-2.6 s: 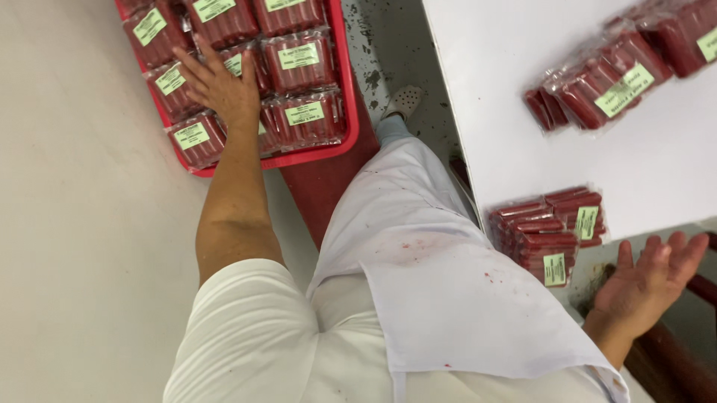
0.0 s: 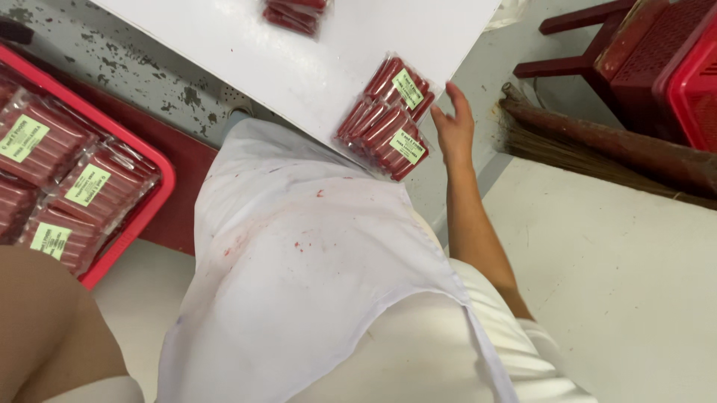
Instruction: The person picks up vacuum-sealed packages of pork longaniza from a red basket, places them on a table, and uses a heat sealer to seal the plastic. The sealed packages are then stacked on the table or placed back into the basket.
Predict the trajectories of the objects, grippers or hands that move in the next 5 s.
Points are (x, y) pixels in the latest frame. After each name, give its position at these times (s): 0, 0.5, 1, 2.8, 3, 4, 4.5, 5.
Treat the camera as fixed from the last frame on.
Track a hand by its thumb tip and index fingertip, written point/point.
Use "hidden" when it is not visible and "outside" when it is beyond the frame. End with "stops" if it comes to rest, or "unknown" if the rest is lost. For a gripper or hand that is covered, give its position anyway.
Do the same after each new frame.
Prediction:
labeled pack of red longaniza: (404, 87) (404, 76) (437, 29) outside outside outside outside outside
labeled pack of red longaniza: hidden hidden (400, 36) hidden hidden (418, 45) stops
right hand: (430, 107)/(449, 83) (408, 88)/(415, 44) (431, 33)/(449, 22) unknown

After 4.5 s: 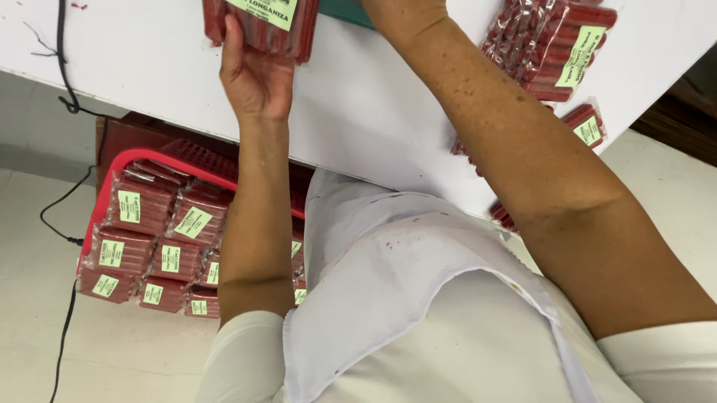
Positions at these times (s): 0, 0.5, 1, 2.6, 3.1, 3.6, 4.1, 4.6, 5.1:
labeled pack of red longaniza: (260, 16) (326, 110) (406, 119) (416, 92) stops
labeled pack of red longaniza: (583, 130) (583, 130) (583, 130) (385, 118) (284, 19) (283, 29) (281, 26) (274, 22) (285, 95)
teal heat sealer with press lever: hidden hidden (374, 21) (374, 21) (366, 15) (358, 9) outside (393, 12) (439, 40)
left hand: (231, 22)/outside (319, 136)/(320, 88) (428, 118)/(422, 103) (389, 137)/(390, 110) (264, 25)/(255, 19) (266, 28)/(251, 20) (266, 31)/(250, 14) (252, 34)/(248, 7) (286, 91)/(274, 39)

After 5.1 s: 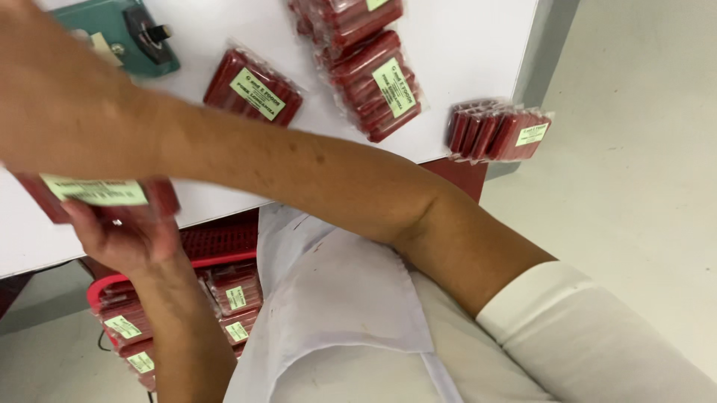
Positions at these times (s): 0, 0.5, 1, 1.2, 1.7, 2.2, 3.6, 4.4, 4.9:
labeled pack of red longaniza: (99, 190) (253, 188) (278, 149) (260, 111) (252, 94) stops
labeled pack of red longaniza: (523, 134) (523, 134) (523, 134) (523, 134) (528, 139) (469, 161) (57, 144) (43, 141) (58, 145)
left hand: (66, 202)/(54, 148) (238, 205)/(221, 156) (266, 148)/(230, 130) (244, 104)/(200, 92) (235, 105)/(177, 112) (473, 170)/(464, 132) (16, 168)/(16, 136) (2, 171)/(6, 136) (19, 154)/(6, 137)

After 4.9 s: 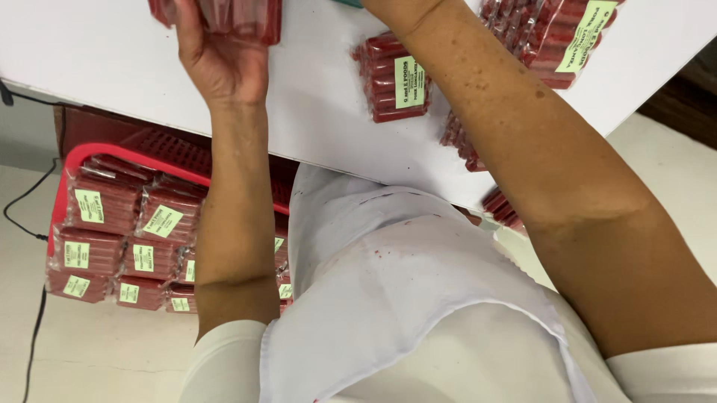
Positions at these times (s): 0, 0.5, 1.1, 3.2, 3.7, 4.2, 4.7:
labeled pack of red longaniza: (218, 13) (424, 209) (631, 176) hidden hidden hidden (630, 126)
labeled pack of red longaniza: (628, 258) (628, 258) (628, 258) outside outside outside (302, 145)
left hand: outside (361, 184)/(375, 125) (636, 169)/(630, 146) outside outside outside (275, 141)/(267, 70)

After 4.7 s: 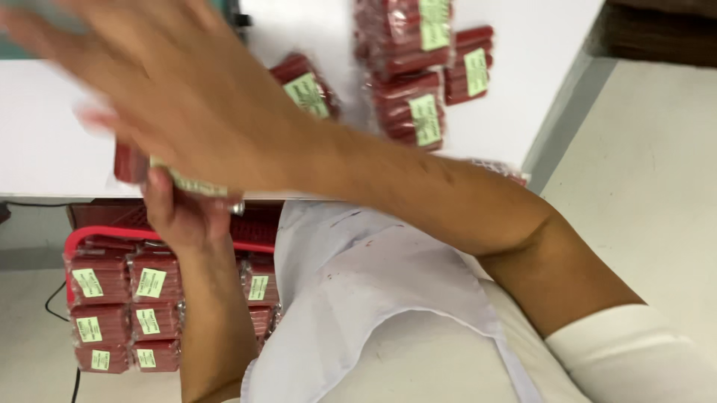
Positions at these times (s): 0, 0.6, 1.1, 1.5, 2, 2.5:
labeled pack of red longaniza: (174, 170) (515, 91) (474, 61) (505, 42) stops
labeled pack of red longaniza: (497, 175) (497, 175) (493, 183) (565, 217) (517, 194) (566, 195)
left hand: (154, 173)/(146, 120) (523, 69)/(507, 67) (456, 45)/(446, 37) (616, 191)/(624, 148) (230, 336)/(213, 364) (294, 246)/(255, 279)
right hand: (83, 118)/(4, 17) (571, 165)/(613, 117) (485, 204)/(506, 166) (544, 221)/(554, 209) (571, 228)/(591, 208) (545, 222)/(606, 188)

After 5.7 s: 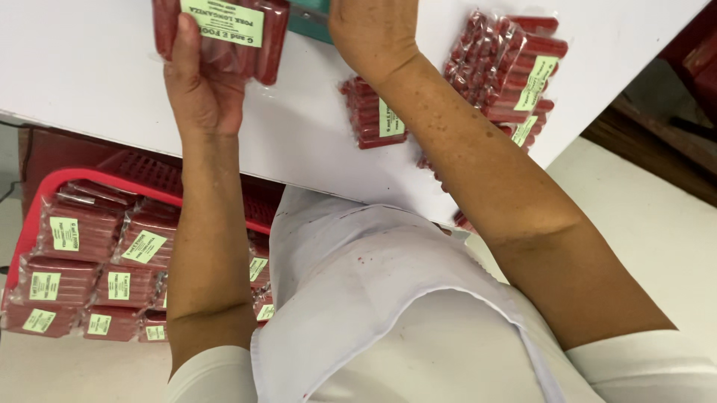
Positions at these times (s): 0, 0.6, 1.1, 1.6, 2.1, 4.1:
labeled pack of red longaniza: (221, 31) (229, 48) (384, 225) (489, 263) (470, 248) hidden
left hand: (188, 21)/outside (205, 54)/(208, 23) (356, 219)/(368, 175) (460, 252)/(470, 209) (470, 256)/(477, 211) unknown

